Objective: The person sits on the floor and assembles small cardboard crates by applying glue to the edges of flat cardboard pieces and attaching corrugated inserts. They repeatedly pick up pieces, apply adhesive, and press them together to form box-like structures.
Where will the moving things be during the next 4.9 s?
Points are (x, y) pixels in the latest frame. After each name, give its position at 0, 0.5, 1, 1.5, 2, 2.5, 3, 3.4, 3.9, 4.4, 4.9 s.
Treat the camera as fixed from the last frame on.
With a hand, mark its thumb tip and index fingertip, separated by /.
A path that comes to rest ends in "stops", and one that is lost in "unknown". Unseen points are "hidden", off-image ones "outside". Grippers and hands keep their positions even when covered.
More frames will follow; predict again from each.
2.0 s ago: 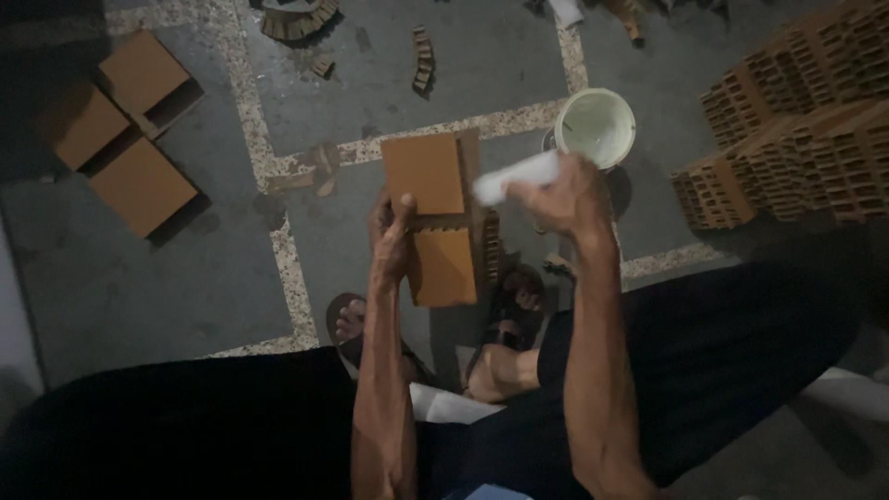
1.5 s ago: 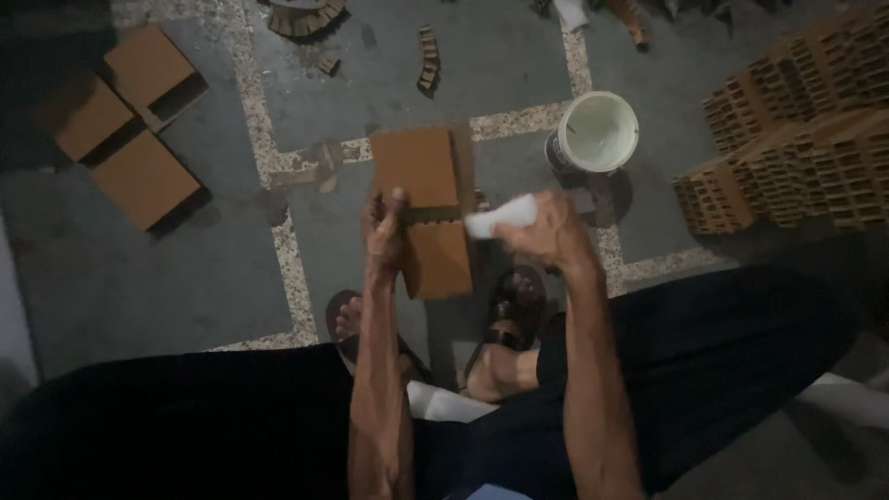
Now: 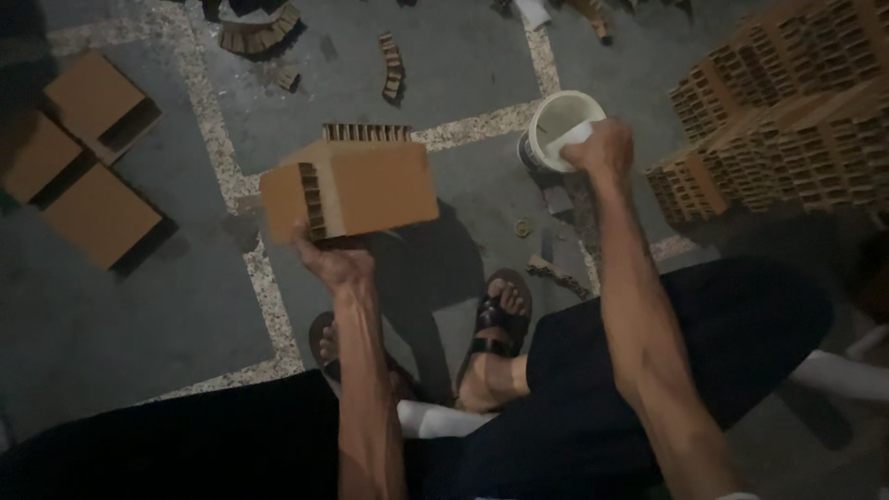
three-panel brown honeycomb cardboard piece: (350, 187) (382, 166) (399, 173) (399, 171) (398, 170) (392, 169) (390, 166) (395, 165) (409, 142) (404, 192) (418, 181)
white foam glue applicator: (572, 140) (594, 139) (462, 140) (455, 199) (446, 171) (455, 184) (451, 164) (445, 132) (580, 122) (579, 133) (600, 118)
left hand: (296, 220)/(314, 198) (364, 204)/(376, 190) (394, 204)/(401, 188) (385, 207)/(394, 188) (391, 202)/(401, 186) (383, 202)/(390, 182) (381, 202)/(390, 181) (385, 201)/(389, 178) (380, 188)/(385, 168) (377, 245)/(341, 260) (393, 245)/(379, 251)
right hand: (567, 151)/(587, 137) (595, 139)/(606, 145) (455, 149)/(469, 135) (448, 206)/(464, 199) (443, 174)/(453, 161) (450, 192)/(465, 182) (445, 175)/(456, 165) (438, 141)/(465, 136) (571, 134)/(588, 122) (566, 145)/(592, 133) (595, 128)/(614, 130)

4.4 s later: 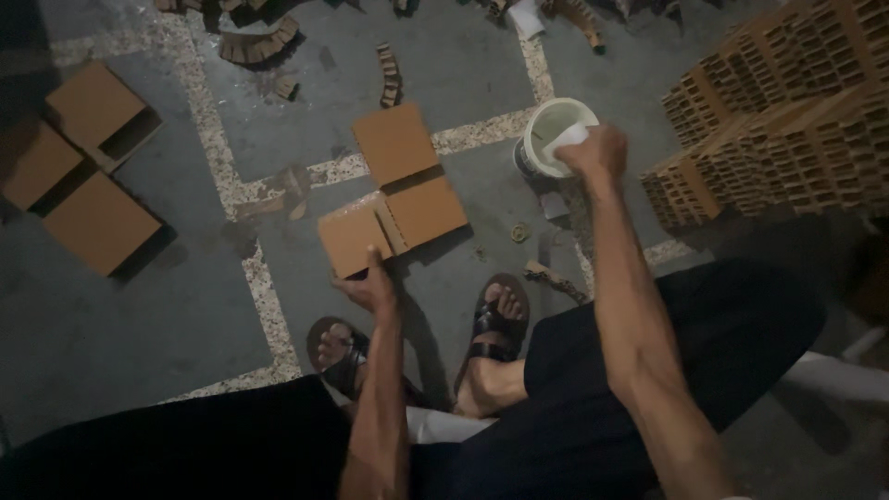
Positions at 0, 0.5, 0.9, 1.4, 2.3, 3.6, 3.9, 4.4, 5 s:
three-panel brown honeycomb cardboard piece: (400, 197) (413, 187) (409, 189) (404, 190) (402, 191) (421, 205) (421, 206) (418, 210) (409, 217)
white foam glue applicator: (569, 140) (589, 125) (485, 189) (428, 232) (414, 200) (566, 124) (596, 108) (490, 147) (410, 190)
left hand: (373, 249)/(337, 265) (389, 250)/(374, 256) (394, 246)/(365, 259) (388, 244)/(365, 257) (391, 246)/(365, 258) (400, 262)/(373, 251) (392, 257)/(371, 253) (395, 259)/(371, 258) (392, 260)/(364, 256)
right hand: (557, 152)/(582, 140) (585, 135)/(603, 137) (477, 192)/(493, 182) (420, 233)/(426, 220) (409, 201)/(411, 190) (551, 139)/(579, 131) (587, 109)/(608, 111) (486, 153)/(497, 160) (401, 192)/(411, 182)

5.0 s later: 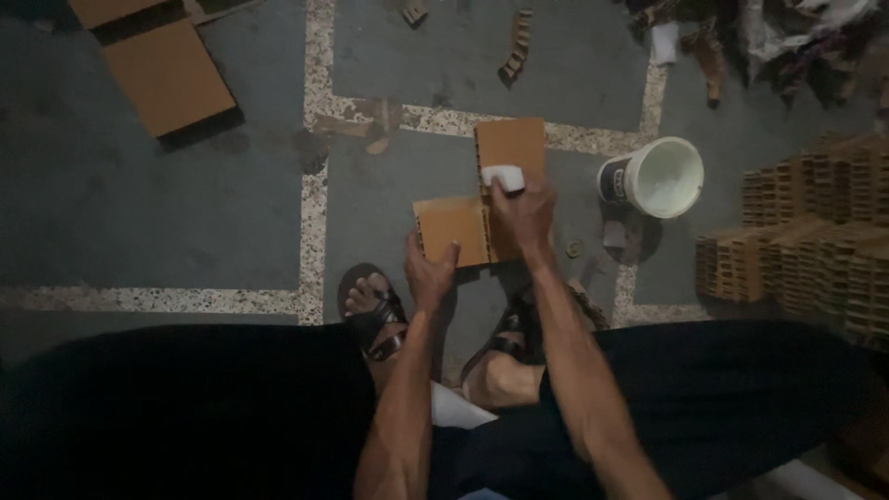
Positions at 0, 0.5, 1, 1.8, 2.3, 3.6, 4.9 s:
three-panel brown honeycomb cardboard piece: (486, 203) (483, 202) (489, 199) (462, 179) stops
white foam glue applicator: (503, 178) (496, 108) (503, 163) (527, 207) (511, 187) (495, 174) (531, 199)
left hand: (454, 241)/(423, 226) (454, 240)/(426, 229) (456, 241)/(425, 229) (465, 229)/(465, 211) (466, 261)/(471, 237) (462, 252)/(465, 239) (460, 253)/(467, 234)
right hand: (494, 176)/(506, 170) (489, 116)/(501, 118) (498, 171)/(510, 158) (513, 208)/(524, 194) (500, 187)/(511, 175) (482, 174)/(492, 166) (519, 205)/(531, 189)

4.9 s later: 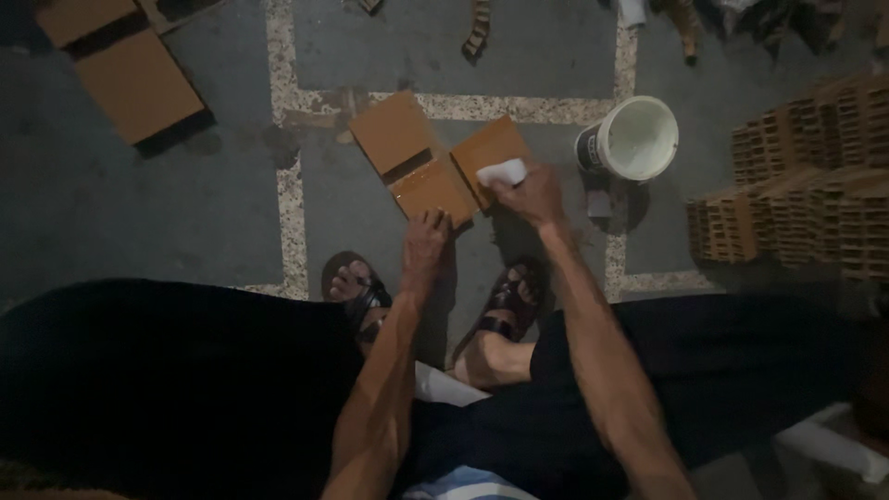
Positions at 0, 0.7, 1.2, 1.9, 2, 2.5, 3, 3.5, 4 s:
three-panel brown honeycomb cardboard piece: (433, 161) (442, 158) (445, 160) (446, 158) (447, 158) (438, 158) (414, 162) (415, 166) (420, 174)
white foam glue applicator: (501, 174) (648, 139) (555, 179) (573, 172) (574, 171) (570, 180) stops
left hand: (443, 236)/(447, 217) (451, 231)/(452, 217) (445, 236)/(452, 214) (446, 238)/(455, 213) (448, 237)/(454, 215) (448, 237)/(451, 216) (444, 236)/(445, 220) (403, 169)/(387, 156) (405, 152)/(388, 126)
right hand: (492, 182)/(504, 166) (624, 154)/(656, 115) (536, 198)/(538, 192) (556, 179)/(560, 177) (556, 184)/(561, 181) (501, 160)/(516, 126) (462, 190)/(482, 155) (459, 190)/(470, 171) (456, 193)/(472, 175)

